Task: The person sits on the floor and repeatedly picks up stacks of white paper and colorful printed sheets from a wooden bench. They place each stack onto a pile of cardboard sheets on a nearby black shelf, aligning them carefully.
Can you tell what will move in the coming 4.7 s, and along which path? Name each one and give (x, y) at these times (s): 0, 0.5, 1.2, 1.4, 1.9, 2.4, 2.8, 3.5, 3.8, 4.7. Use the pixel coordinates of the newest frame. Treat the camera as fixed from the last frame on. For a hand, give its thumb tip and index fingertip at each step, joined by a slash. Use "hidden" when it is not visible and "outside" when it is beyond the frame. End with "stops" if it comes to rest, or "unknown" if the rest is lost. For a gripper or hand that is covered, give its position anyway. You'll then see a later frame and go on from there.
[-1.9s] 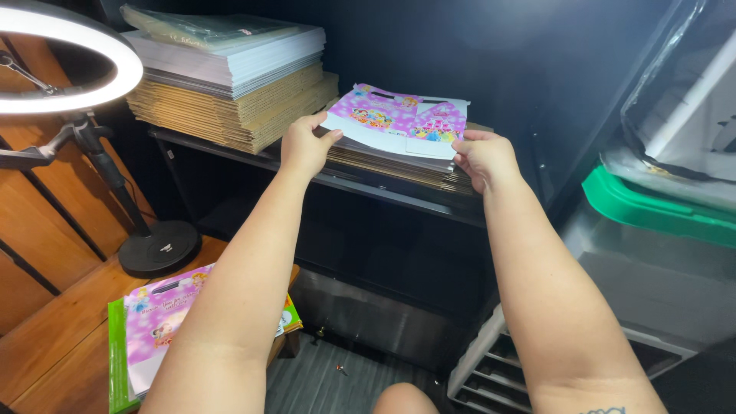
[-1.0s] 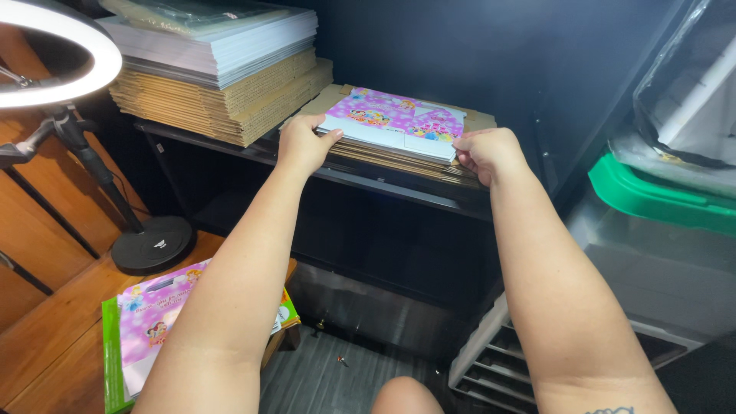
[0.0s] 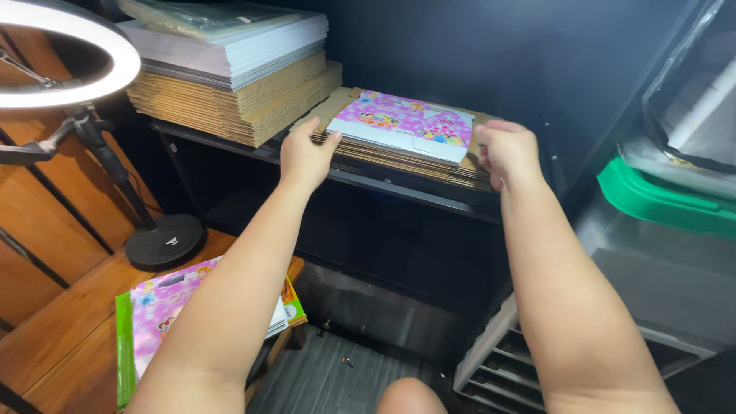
flat pink princess gift box: (175, 310) (175, 310) (175, 310) (175, 310) (169, 326) (172, 325) (172, 320) (178, 298) (178, 280) (380, 104)
left hand: (338, 133)/(316, 121) (213, 297)/(202, 285) (169, 358)/(129, 349) (169, 358)/(127, 351) (166, 362)/(127, 354) (164, 362)/(125, 351) (149, 350)/(122, 335) (138, 351)/(110, 335) (130, 339)/(98, 319) (320, 137)/(283, 105)
right hand: (475, 130)/(487, 128) (373, 189)/(372, 181) (243, 322)/(241, 303) (234, 334)/(236, 314) (232, 337)/(236, 316) (232, 336)/(236, 314) (232, 335)/(236, 314) (277, 288)/(280, 275) (281, 279)/(283, 257) (453, 136)/(462, 122)

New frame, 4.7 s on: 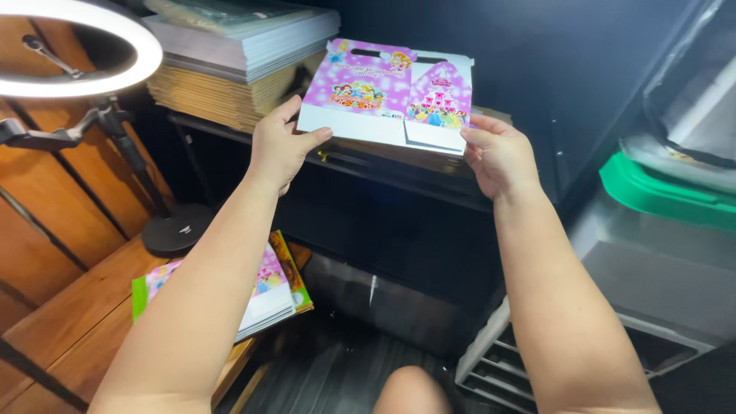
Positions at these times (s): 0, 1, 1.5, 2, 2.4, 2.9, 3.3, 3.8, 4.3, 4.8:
flat pink princess gift box: (388, 97) (411, 116) (409, 117) (411, 117) stops
flat pink princess gift box: (255, 287) (255, 287) (255, 287) (255, 287) (255, 287) (255, 287) (255, 287) (255, 287) (75, 340) (65, 342)
left hand: (329, 127)/(295, 97) (359, 123)/(338, 100) (359, 126)/(338, 106) (357, 129)/(344, 113) (344, 122)/(330, 110) (212, 274)/(208, 262) (185, 330)/(158, 319) (190, 342)/(146, 331) (188, 344)/(142, 335) (181, 339)/(143, 326)
right hand: (456, 128)/(466, 115) (467, 129)/(475, 125) (467, 138)/(471, 135) (468, 138)/(472, 139) (484, 109)/(491, 105) (330, 211)/(327, 204) (273, 282)/(272, 274) (245, 324)/(248, 306) stops

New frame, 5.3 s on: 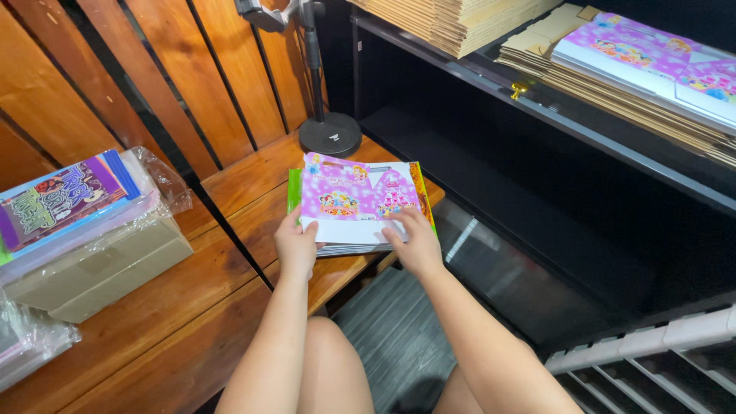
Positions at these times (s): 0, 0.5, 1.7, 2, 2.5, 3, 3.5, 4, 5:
flat pink princess gift box: (360, 200) (363, 184) (663, 16) (697, 6) (676, 41) (657, 58) (657, 60) (653, 62) (652, 67)
left hand: (314, 222)/(298, 206) (310, 219)/(294, 201) (538, 59)/(511, 16) (579, 33)/outside (590, 51)/(563, 21) (570, 61)/(549, 40) (578, 63)/(553, 44) (570, 57)/(541, 42) (329, 232)/(313, 216)
right hand: (384, 229)/(388, 216) (422, 207)/(427, 192) outside outside outside outside outside outside (443, 196)/(445, 187)

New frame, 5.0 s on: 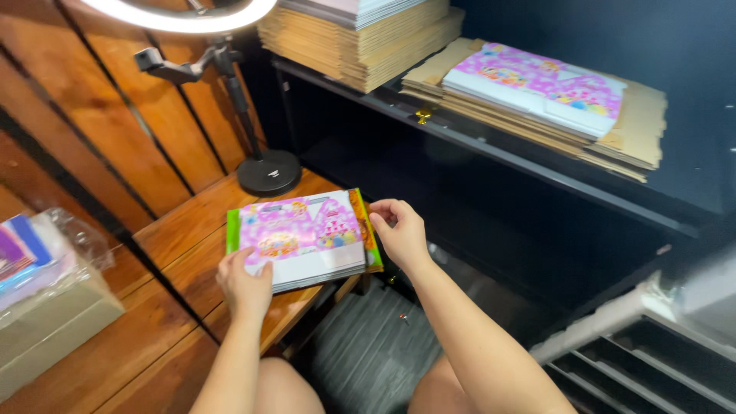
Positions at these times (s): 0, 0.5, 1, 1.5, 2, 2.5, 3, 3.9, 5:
flat pink princess gift box: (302, 237) (302, 237) (280, 241) (276, 237) (278, 230) (281, 225) (284, 201) (497, 40) (545, 67)
left hand: (270, 266)/(252, 251) (274, 270)/(239, 254) (274, 271)/(239, 255) (257, 260)/(236, 243) (252, 261)/(235, 247) (249, 261)/(230, 248) (243, 238)/(225, 222) (425, 68)/(389, 31) (488, 91)/(459, 50)
right hand: (371, 216)/(371, 207) (318, 266)/(322, 246) (315, 269)/(320, 249) (312, 268)/(319, 247) (331, 247)/(337, 231) (356, 234)/(359, 221) (362, 213)/(366, 196) (588, 97)/(604, 82) (613, 97)/(628, 95)

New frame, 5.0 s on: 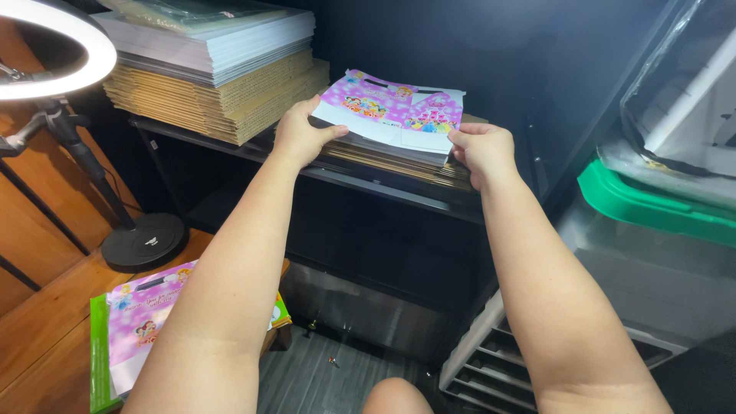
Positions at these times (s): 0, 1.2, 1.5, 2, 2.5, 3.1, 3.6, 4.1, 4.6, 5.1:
flat pink princess gift box: (390, 112) (387, 124) stops
flat pink princess gift box: (149, 317) (149, 317) (149, 317) (149, 317) (149, 317) (51, 368) (52, 365) (29, 370) (15, 359) outside
left hand: (349, 135)/(317, 100) (345, 138)/(317, 113) (299, 156)/(281, 142) (167, 316)/(147, 307) (148, 358)/(104, 349) (152, 362)/(102, 354) (141, 361)/(100, 352) (130, 347)/(93, 336) (115, 357)/(79, 340) (113, 353)/(76, 337)
right hand: (447, 131)/(458, 129) (447, 142)/(456, 143) (440, 117)/(442, 109) (294, 250)/(292, 245) (232, 320)/(232, 307) (223, 335)/(225, 315) (221, 335)/(225, 314) (224, 333)/(227, 312) (246, 298)/(258, 275) (254, 293)/(255, 273)

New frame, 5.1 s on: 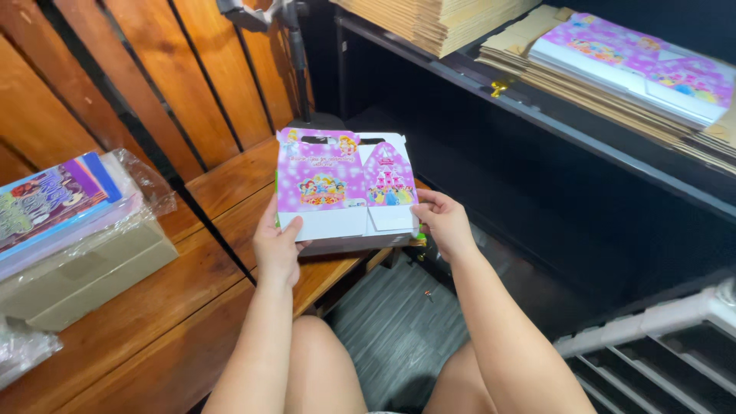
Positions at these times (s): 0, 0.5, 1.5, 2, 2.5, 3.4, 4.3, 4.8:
flat pink princess gift box: (346, 186) (417, 134) (677, 12) (667, 40) (649, 56) (647, 59) (668, 60) (668, 60)
left hand: (301, 218)/(278, 197) (330, 182)/(305, 150) (563, 35)/outside (564, 55)/(541, 22) (559, 68)/(535, 40) (552, 68)/(533, 47) (476, 115)/(469, 96) (314, 219)/(306, 206)
right hand: (410, 208)/(413, 191) (488, 171)/(496, 143) (732, 71)/outside (721, 86)/outside (704, 99)/(719, 99) (709, 108)/(715, 107) (718, 78)/outside (460, 178)/(461, 169)

